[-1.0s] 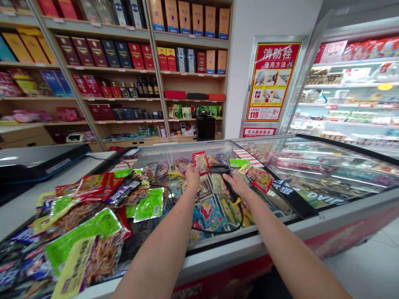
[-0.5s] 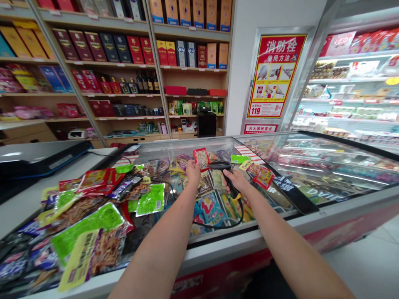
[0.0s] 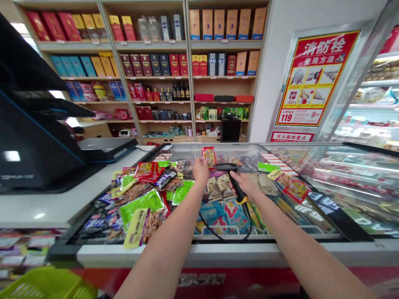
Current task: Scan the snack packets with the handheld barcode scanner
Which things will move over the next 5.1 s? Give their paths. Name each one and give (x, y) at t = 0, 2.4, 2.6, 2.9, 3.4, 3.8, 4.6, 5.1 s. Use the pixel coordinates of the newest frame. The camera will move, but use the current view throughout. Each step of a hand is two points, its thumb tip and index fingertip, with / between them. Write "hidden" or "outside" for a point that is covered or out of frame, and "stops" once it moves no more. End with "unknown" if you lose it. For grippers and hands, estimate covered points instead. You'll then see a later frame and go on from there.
black handheld barcode scanner: (232, 174) (262, 169) (258, 169) (260, 172) (260, 175) (254, 180) (253, 180) (229, 175)
small red snack packet: (209, 156) (147, 168) stops
yellow-topped clear snack packet: (281, 179) hidden hidden (243, 166) (233, 164) (225, 163) (226, 164) (205, 160)
right hand: (228, 171)/(229, 179) (260, 168)/(258, 175) (255, 167)/(253, 176) (259, 169)/(256, 179) (257, 172)/(256, 182) (250, 177)/(252, 184) (249, 178)/(252, 186) (225, 173)/(229, 181)

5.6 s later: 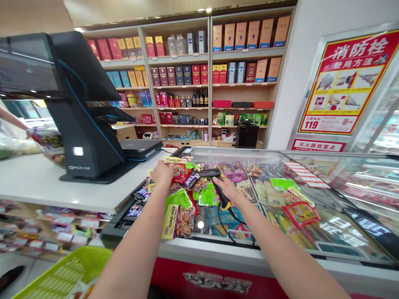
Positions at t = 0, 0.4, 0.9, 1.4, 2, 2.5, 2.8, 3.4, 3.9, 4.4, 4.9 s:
black handheld barcode scanner: (215, 179) (222, 175) (296, 183) (305, 182) (276, 182) (275, 183) (276, 182) (273, 182) (242, 177) (202, 178) (241, 171)
small red snack packet: (302, 213) (302, 213) (292, 201) (284, 191) (248, 165) (247, 166) (246, 165) (244, 165) (214, 158) (177, 168) (190, 175)
left hand: (172, 165)/(167, 163) (197, 159)/(192, 153) (272, 181)/(269, 183) (275, 180)/(272, 180) (244, 169)/(245, 169) (244, 169)/(244, 168) (244, 169)/(244, 168) (243, 169)/(243, 168) (212, 160)/(212, 161) (173, 170)/(171, 165) (218, 165)/(218, 162)
right hand: (211, 177)/(214, 183) (220, 174)/(222, 180) (293, 178)/(290, 186) (304, 176)/(299, 184) (272, 179)/(275, 187) (271, 181)/(274, 189) (272, 178)/(273, 186) (270, 179)/(272, 188) (239, 173)/(241, 181) (199, 175)/(199, 182) (238, 167)/(240, 177)

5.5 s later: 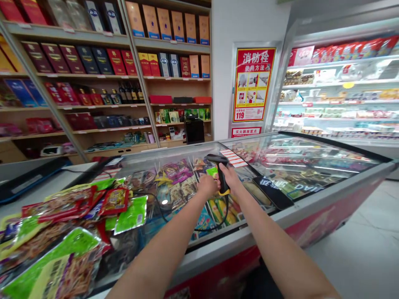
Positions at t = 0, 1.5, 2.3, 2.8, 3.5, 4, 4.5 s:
black handheld barcode scanner: (221, 167) (209, 176) (206, 175) (158, 186) (114, 204) (170, 179) (220, 167)
yellow-topped clear snack packet: hidden (185, 166) (182, 166) (116, 176) (64, 206) (91, 229) (91, 229)
left hand: (218, 188)/(214, 184) (183, 170)/(181, 170) (181, 170)/(180, 170) (117, 181)/(113, 181) (75, 205)/(75, 198) (149, 175)/(148, 170) (213, 174)/(207, 169)
right hand: (217, 163)/(218, 172) (204, 174)/(209, 180) (202, 172)/(205, 179) (152, 183)/(158, 192) (104, 203)/(115, 210) (165, 177)/(169, 185) (218, 162)/(219, 170)

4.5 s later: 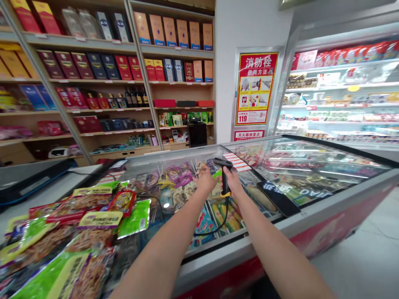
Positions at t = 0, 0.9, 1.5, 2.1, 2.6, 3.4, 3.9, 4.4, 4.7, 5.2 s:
black handheld barcode scanner: (224, 170) (216, 177) (214, 183) (206, 180) (142, 194) (169, 187) (184, 187) (179, 192) (185, 187) (184, 191)
small red snack packet: (123, 203) (123, 203) (123, 203) (123, 203) (123, 203) (123, 203) (136, 201) (142, 191) (152, 182) (155, 179)
green snack packet: (217, 174) (208, 173) (202, 171) (186, 172) (88, 193) (72, 202) (60, 208) stops
right hand: (222, 165)/(222, 173) (213, 175)/(215, 182) (210, 180)/(214, 186) (202, 176)/(204, 185) (138, 189)/(139, 202) (166, 183)/(168, 194) (180, 185)/(185, 194) (178, 191)/(179, 198) (183, 185)/(187, 194) (179, 194)/(186, 198)

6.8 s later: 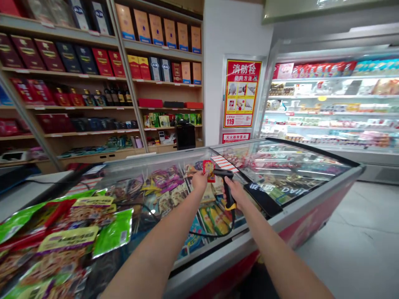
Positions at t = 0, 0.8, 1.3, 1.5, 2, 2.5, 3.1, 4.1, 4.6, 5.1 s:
black handheld barcode scanner: (226, 180) (199, 188) (167, 191) (170, 194) (171, 193) (163, 204) (162, 205) (223, 180) (180, 190) (154, 210)
small red snack packet: (209, 170) (211, 182) stops
green snack packet: (114, 233) (123, 236) (136, 215) (138, 213) (136, 196) (144, 187) (144, 189) (209, 176) (206, 179) (206, 179)
yellow-topped clear snack packet: (44, 291) (44, 291) (44, 291) (44, 291) (44, 291) (44, 291) (44, 291) (44, 291) (44, 291) outside
left hand: (208, 173)/(208, 174) (149, 212)/(141, 213) (137, 230)/(146, 218) (144, 220)/(136, 210) (137, 194)/(135, 193) (138, 184)/(141, 186) (137, 186)/(140, 187) (201, 167)/(200, 164) (145, 193)/(139, 194) outside
right hand: (223, 176)/(222, 181) (196, 186)/(199, 195) (162, 190)/(169, 197) (165, 192)/(171, 200) (167, 193)/(172, 200) (160, 211)/(168, 212) (159, 211)/(167, 213) (219, 178)/(221, 185) (175, 190)/(180, 197) (147, 214)/(158, 218)

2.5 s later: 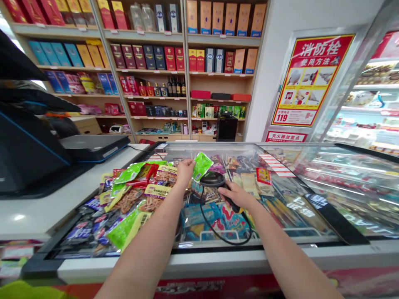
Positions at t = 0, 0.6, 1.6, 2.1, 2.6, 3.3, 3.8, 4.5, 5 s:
black handheld barcode scanner: (218, 184) (218, 184) (278, 178) (235, 177) (213, 187) (221, 177) (223, 180) (222, 179) (239, 173)
yellow-topped clear snack packet: (155, 197) (155, 197) (155, 197) (155, 197) (155, 197) (193, 166) (197, 167) (197, 166) (215, 160)
green snack packet: (201, 166) (201, 167) (257, 170) stops
yellow-topped clear snack packet: (138, 228) (138, 228) (138, 228) (138, 228) (152, 229) (197, 211) stops
left hand: (195, 163)/(196, 164) (194, 164)/(195, 165) (249, 160)/(247, 157) (203, 171)/(197, 170) (147, 237)/(136, 226) (185, 161)/(187, 162) (189, 162)/(191, 163) (190, 161)/(192, 162) (207, 156)/(208, 157)
right hand: (217, 189)/(221, 192) (216, 189)/(221, 193) (274, 175)/(275, 182) (230, 175)/(233, 183) (208, 188)/(214, 194) (220, 177)/(222, 184) (219, 181)/(223, 186) (219, 180)/(224, 187) (235, 171)/(237, 179)

